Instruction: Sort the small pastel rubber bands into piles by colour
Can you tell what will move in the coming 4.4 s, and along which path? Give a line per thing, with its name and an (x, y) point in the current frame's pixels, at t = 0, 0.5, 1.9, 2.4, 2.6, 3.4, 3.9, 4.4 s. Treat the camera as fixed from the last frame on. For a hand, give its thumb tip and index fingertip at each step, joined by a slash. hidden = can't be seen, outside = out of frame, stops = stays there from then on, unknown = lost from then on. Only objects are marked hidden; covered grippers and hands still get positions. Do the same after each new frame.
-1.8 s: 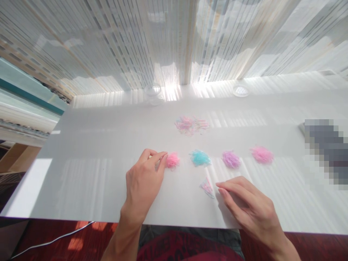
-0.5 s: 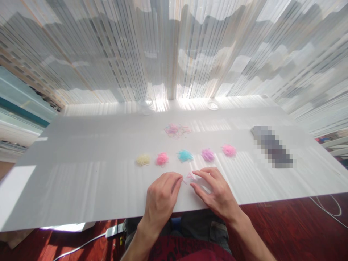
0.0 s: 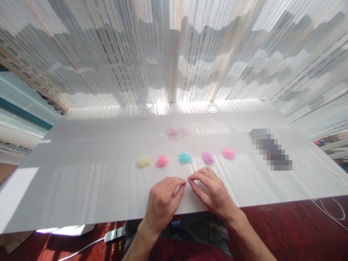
turquoise rubber band: (186, 181) (185, 181) (183, 154) (183, 157) hidden hidden hidden hidden
left hand: (182, 184)/(186, 184) (182, 183)/(184, 182) (180, 157)/(183, 155) (179, 162)/(182, 158) (181, 178)/(183, 173) (182, 181)/(185, 181) (179, 176)/(181, 176) (182, 176)/(184, 178)
right hand: (192, 181)/(188, 181) (192, 181)/(189, 181) (206, 174)/(202, 173) (205, 174)/(201, 174) (203, 174)/(200, 175) (197, 180)/(193, 175) (198, 178)/(194, 176) (197, 179)/(193, 173)

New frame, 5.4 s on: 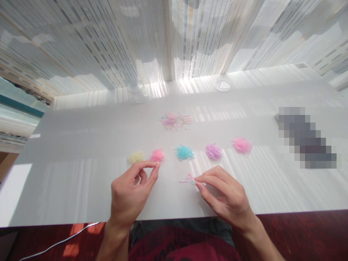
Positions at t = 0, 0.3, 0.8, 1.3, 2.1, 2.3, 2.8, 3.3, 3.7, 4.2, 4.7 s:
coral pink rubber band: (160, 163) (152, 160) hidden hidden hidden hidden hidden hidden hidden hidden hidden
light pink rubber band: hidden hidden hidden (201, 182) (248, 145) (252, 146) hidden hidden hidden hidden hidden
left hand: (157, 168)/(155, 168) (151, 163)/(147, 164) (174, 178)/(173, 178) (190, 186)/(191, 185) (179, 188)/(179, 188) (179, 188)/(180, 188) (179, 183)/(182, 179) (178, 188)/(184, 187) (178, 191)/(180, 186) (177, 190)/(180, 188) (181, 195)/(184, 193)
right hand: (201, 183)/(194, 182) (201, 182)/(195, 183) (200, 183)/(197, 174) (206, 184)/(202, 183) (252, 147)/(249, 145) (256, 148)/(253, 145) (212, 180)/(207, 177) (192, 189)/(188, 186) (194, 188)/(189, 187) (195, 190)/(188, 186) (193, 194)/(189, 194)

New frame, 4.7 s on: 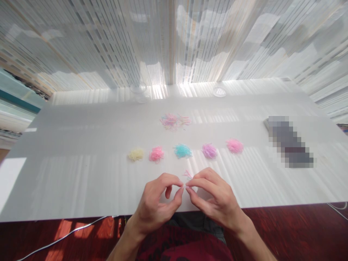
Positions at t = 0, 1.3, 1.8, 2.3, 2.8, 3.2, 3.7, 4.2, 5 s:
purple rubber band: (185, 186) (188, 190) (189, 189) (189, 188) (190, 187) (190, 187) (191, 191) (192, 191) (193, 194)
left hand: (179, 189)/(182, 187) (183, 194)/(186, 191) (184, 192)/(189, 192) (184, 192)/(190, 191) (186, 192)/(189, 187) (185, 191)/(190, 189) (186, 195)/(191, 193) (186, 197)/(193, 194) (186, 199)/(189, 202)
right hand: (190, 188)/(187, 187) (193, 191)/(192, 194) (193, 189)/(191, 190) (192, 189)/(190, 190) (192, 189)/(189, 191) (192, 191)/(189, 192) (194, 192)/(192, 193) (195, 192)/(194, 194) (199, 191)/(196, 197)

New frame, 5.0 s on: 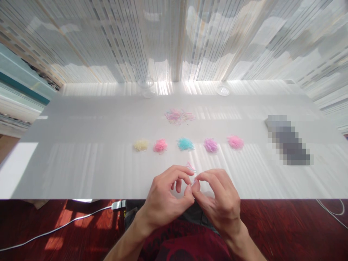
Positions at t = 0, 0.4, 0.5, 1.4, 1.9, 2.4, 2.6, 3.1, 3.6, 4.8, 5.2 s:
purple rubber band: (195, 181) (216, 149) (216, 146) hidden hidden hidden hidden hidden hidden hidden hidden
coral pink rubber band: hidden hidden hidden hidden (190, 165) (191, 164) (192, 163) (190, 167) (190, 168) (194, 172) (194, 171)
light pink rubber band: hidden hidden hidden hidden (192, 165) (193, 165) (194, 165) (191, 168) (191, 169) (195, 172) (195, 171)
left hand: (188, 185)/(191, 187) (182, 172)/(186, 169) (180, 171)/(183, 170) (184, 167)/(187, 161) (186, 166)/(188, 167) (185, 166)/(188, 163) (186, 167)/(190, 165) (185, 171)/(189, 163) (186, 172)/(190, 164) (190, 175)/(194, 174) (190, 173)/(194, 173)
right hand: (201, 179)/(197, 183) (217, 153)/(216, 155) (219, 148)/(219, 151) (207, 165)/(204, 165) (197, 167)/(194, 168) (199, 168)/(196, 167) (198, 169)/(196, 165) (194, 171)/(191, 167) (193, 171)/(191, 170) (197, 172)/(197, 175) (197, 172)/(197, 174)

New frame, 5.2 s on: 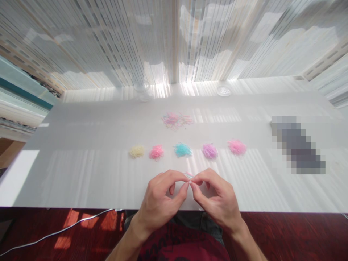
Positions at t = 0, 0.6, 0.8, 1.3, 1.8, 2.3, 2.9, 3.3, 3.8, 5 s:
coral pink rubber band: (190, 181) (191, 185) (190, 184) (191, 184) (193, 188) (181, 190) (150, 159) (152, 150) hidden hidden
light pink rubber band: (190, 181) (191, 185) (191, 184) (192, 185) (194, 188) (182, 189) (179, 172) (188, 167) (173, 171) (243, 147)
left hand: (186, 183)/(189, 183) (187, 186)/(191, 186) (187, 186)/(190, 186) (187, 187)/(190, 187) (190, 190)/(192, 191) (177, 193)/(179, 194) (146, 163)/(148, 162) (148, 154)/(150, 152) (167, 173)/(171, 171) (181, 174)/(186, 170)
right hand: (193, 183)/(192, 185) (194, 185)/(193, 187) (194, 186)/(192, 187) (194, 188)/(195, 189) (196, 192)/(197, 194) (187, 186)/(186, 191) (184, 174)/(180, 174) (193, 171)/(190, 170) (175, 178)/(173, 171) (244, 149)/(244, 148)

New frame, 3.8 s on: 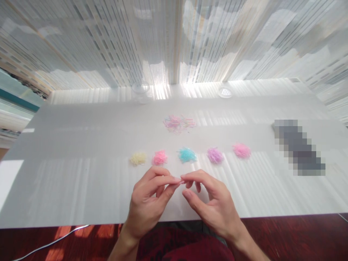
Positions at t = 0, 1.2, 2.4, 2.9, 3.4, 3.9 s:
light pink rubber band: (182, 181) (249, 151) hidden hidden hidden hidden
light pink rubber band: hidden hidden (196, 182) (192, 185) (191, 192) (260, 159)
left hand: (175, 183)/(180, 182) (188, 182)/(193, 178) (189, 181)/(190, 182) (183, 186)/(186, 187) (181, 194)/(185, 193) (190, 186)/(195, 188)
right hand: (185, 189)/(182, 182) (251, 153)/(250, 152) (203, 184)/(202, 186) (200, 190)/(197, 184) (198, 194)/(195, 195) (263, 160)/(262, 160)

